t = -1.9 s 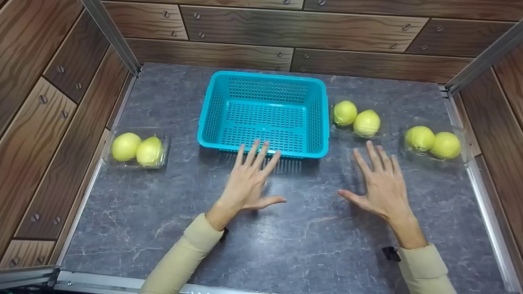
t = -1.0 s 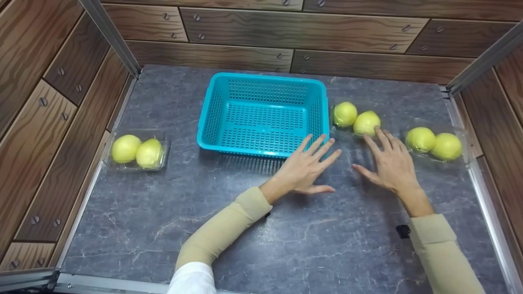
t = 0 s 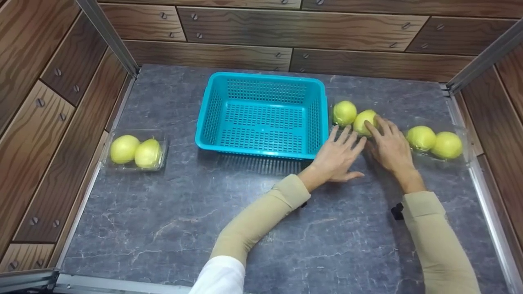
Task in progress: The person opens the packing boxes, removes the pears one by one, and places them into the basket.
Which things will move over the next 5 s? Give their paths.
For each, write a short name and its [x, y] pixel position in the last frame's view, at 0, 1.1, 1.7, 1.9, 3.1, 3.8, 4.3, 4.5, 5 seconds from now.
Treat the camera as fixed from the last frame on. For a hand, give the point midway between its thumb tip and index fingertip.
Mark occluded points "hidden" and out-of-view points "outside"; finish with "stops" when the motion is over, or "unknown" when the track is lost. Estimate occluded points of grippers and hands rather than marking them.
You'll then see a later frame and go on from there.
clear plastic clamshell box: [356, 120] [362, 132] [364, 140] [364, 142] [361, 157] [360, 166] [357, 172] [356, 174] [351, 181]
yellow-green pear: [366, 123] [374, 135] [376, 143] [377, 145] [374, 161] [372, 171] [369, 177] [368, 179] [363, 186]
yellow-green pear: [344, 113] [349, 126] [350, 134] [351, 136] [348, 150] [347, 158] [343, 164] [342, 167] [338, 173]
left hand: [369, 160] [368, 160] [368, 160] [367, 161] [360, 175] [359, 183] [356, 190] [354, 192] [351, 197]
right hand: [371, 136] [383, 150] [384, 158] [384, 161] [378, 178] [376, 188] [373, 194] [372, 196] [369, 203]

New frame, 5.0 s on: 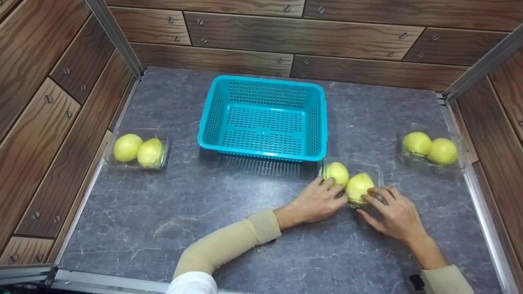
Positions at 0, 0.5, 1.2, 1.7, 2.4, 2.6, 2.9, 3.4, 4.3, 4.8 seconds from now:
clear plastic clamshell box: [349, 183] [344, 189] [332, 194] [322, 194] [307, 194] [303, 193] [297, 193] [290, 193] [283, 193] [284, 195]
yellow-green pear: [360, 188] [356, 194] [343, 199] [333, 199] [317, 198] [313, 198] [308, 199] [300, 199] [292, 200] [293, 201]
yellow-green pear: [336, 175] [331, 180] [318, 184] [308, 185] [293, 185] [289, 185] [284, 184] [277, 185] [271, 183] [272, 183]
left hand: [349, 200] [342, 207] [328, 211] [319, 213] [304, 213] [299, 213] [294, 213] [285, 213] [275, 210] [284, 210]
right hand: [365, 205] [361, 212] [349, 217] [339, 217] [324, 217] [320, 217] [315, 217] [307, 219] [298, 222] [313, 214]

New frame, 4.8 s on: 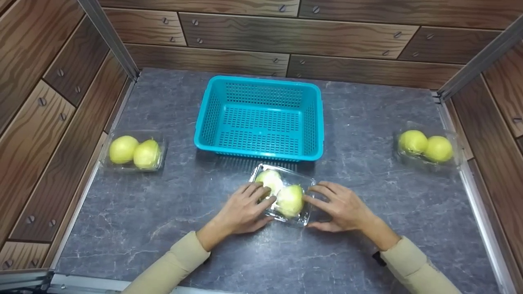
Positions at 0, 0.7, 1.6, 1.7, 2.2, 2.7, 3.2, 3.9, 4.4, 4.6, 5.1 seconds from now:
clear plastic clamshell box: [281, 194] [280, 195] [275, 196] [274, 196] [267, 197] stops
yellow-green pear: [290, 201] [289, 202] [283, 204] [281, 205] [273, 206] stops
left hand: [282, 209] [284, 209] [274, 208] [273, 208] [263, 204] [242, 190] [236, 190] [244, 199] [249, 201] [249, 202] [252, 204]
right hand: [311, 213] [306, 214] [300, 217] [298, 217] [290, 220] stops

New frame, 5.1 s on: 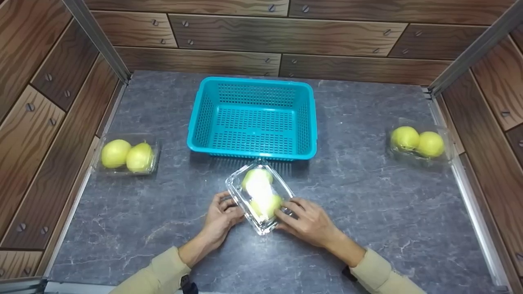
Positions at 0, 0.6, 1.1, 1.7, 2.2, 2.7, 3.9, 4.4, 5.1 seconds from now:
left hand: [247, 204] [250, 206] [250, 207] [252, 209] [253, 210] [252, 209] [250, 213] [246, 216] [245, 217]
right hand: [282, 220] [284, 219] [290, 226] [285, 228] [282, 229] [282, 229] [291, 218] [290, 223] [305, 224]

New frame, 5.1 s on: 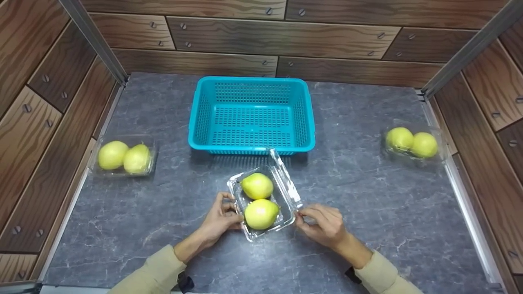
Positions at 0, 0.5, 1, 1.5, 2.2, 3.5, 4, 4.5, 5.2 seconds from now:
left hand: [248, 211] [247, 211] [247, 211] [247, 210] [246, 208] [244, 200] [243, 197] stops
right hand: [306, 214] [317, 209] [327, 203] [331, 194] [334, 195] [330, 210] [332, 198] [332, 188] [327, 191]

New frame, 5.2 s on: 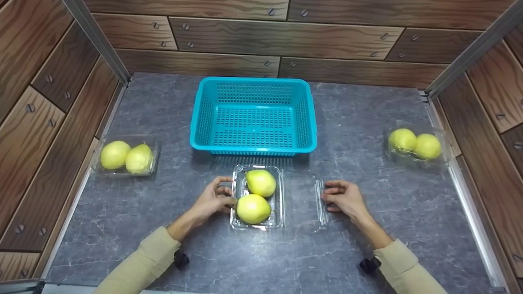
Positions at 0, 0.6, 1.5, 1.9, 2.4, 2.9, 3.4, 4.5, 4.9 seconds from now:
yellow-green pear: [253, 208] [253, 208] [253, 208] [254, 209] [255, 210] [255, 210] [252, 199] [255, 144] [260, 131]
left hand: [244, 194] [243, 185] [265, 206] [268, 214] [268, 217] [267, 216] [264, 206] [266, 154] [273, 140]

